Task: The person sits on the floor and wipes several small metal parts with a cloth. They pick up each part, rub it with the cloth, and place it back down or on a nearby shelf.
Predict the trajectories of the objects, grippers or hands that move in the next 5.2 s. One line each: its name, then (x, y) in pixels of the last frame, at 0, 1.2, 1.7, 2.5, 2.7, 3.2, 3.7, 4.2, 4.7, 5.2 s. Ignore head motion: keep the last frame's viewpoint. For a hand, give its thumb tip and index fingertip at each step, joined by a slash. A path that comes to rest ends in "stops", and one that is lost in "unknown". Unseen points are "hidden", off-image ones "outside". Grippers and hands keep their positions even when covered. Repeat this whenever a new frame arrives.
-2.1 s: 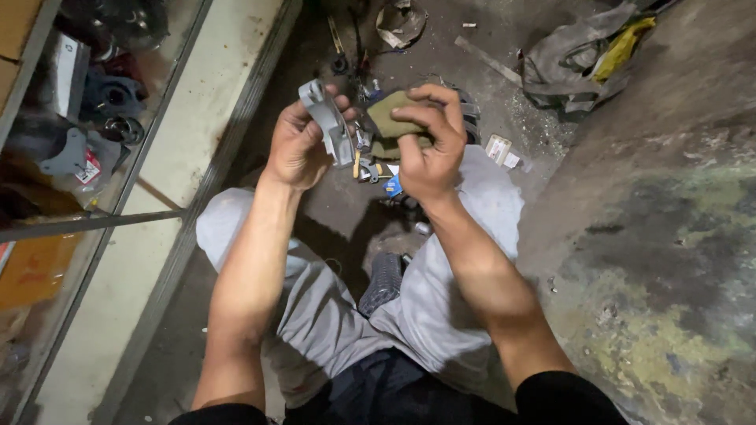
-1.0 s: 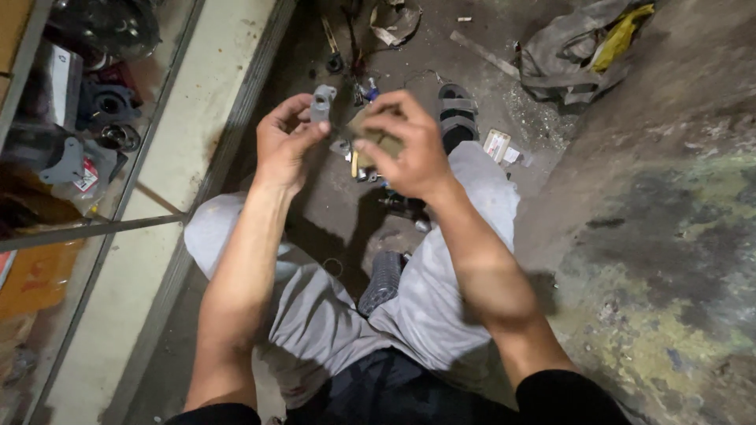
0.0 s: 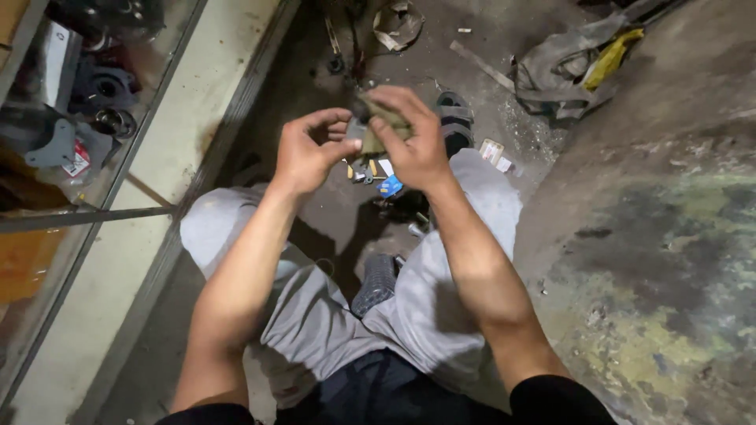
curved gray metal part: (356, 128) (337, 102) (342, 96) (353, 119) (352, 121) (342, 104) (344, 105) (362, 132) (364, 129) (353, 90)
olive green cloth: (383, 128) (363, 123) (389, 101) (379, 108) (378, 110) (374, 114) (370, 119) (385, 107) (381, 94) (366, 116)
left hand: (357, 144)/(352, 117) (330, 103)/(331, 82) (326, 97)/(328, 79) (353, 127)/(345, 104) (352, 129)/(344, 104) (337, 116)/(336, 89) (337, 109)/(346, 93) (354, 115)/(366, 118) (365, 113)/(379, 130) (349, 105)/(353, 87)
right hand: (384, 113)/(384, 91) (358, 120)/(348, 103) (374, 100)/(373, 101) (363, 110)/(364, 105) (363, 113)/(363, 108) (370, 119)/(358, 106) (350, 129)/(358, 103) (371, 101)/(373, 92) (395, 83)/(380, 85) (382, 98)/(372, 72)

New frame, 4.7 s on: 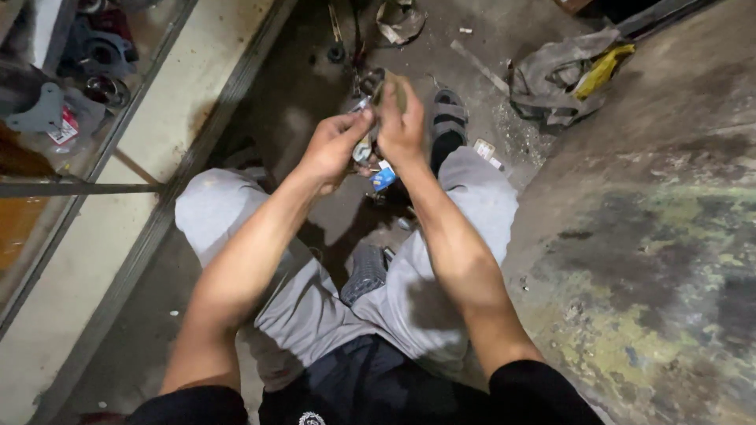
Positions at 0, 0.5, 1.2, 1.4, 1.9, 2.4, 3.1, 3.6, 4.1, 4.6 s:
curved gray metal part: (363, 128) (355, 88) (355, 88) (319, 63) (138, 180) (26, 326) (20, 311) hidden hidden hidden
olive green cloth: (383, 94) (366, 115) (370, 129) (369, 115) (355, 129) (355, 136) (365, 139) (359, 123) (363, 109) (368, 99)
left hand: (366, 112)/(378, 130) (350, 103)/(354, 85) (357, 106)/(343, 73) (328, 77)/(308, 54) (129, 203)/(116, 185) (17, 332)/(37, 341) (34, 304)/(16, 320) (54, 287)/(43, 295) (344, 113)/(324, 78) (359, 84)/(353, 61)
right hand: (398, 84)/(381, 86) (383, 98)/(375, 72) (387, 100)/(370, 103) (368, 107)/(367, 98) (356, 112)/(350, 103) (356, 124)/(351, 115) (361, 128)/(355, 117) (355, 108)/(356, 97) (380, 120)/(376, 71) (385, 107)/(445, 49)

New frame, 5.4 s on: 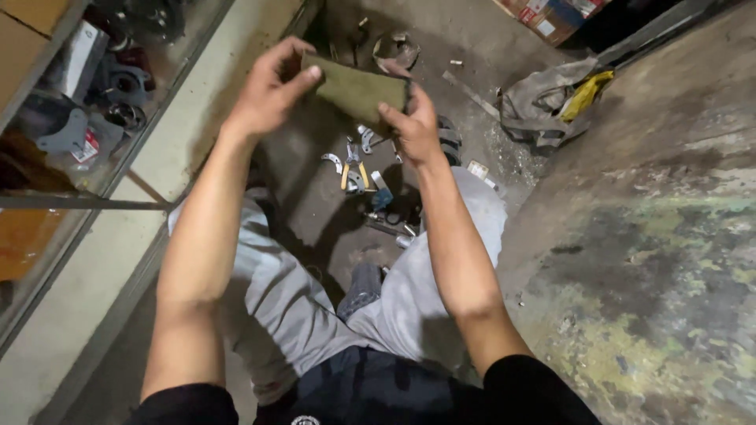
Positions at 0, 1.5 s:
olive green cloth: (358, 92) (346, 137)
left hand: (319, 76)/(315, 65) (318, 122)/(315, 88)
right hand: (378, 107)/(386, 69) (374, 197)/(354, 187)

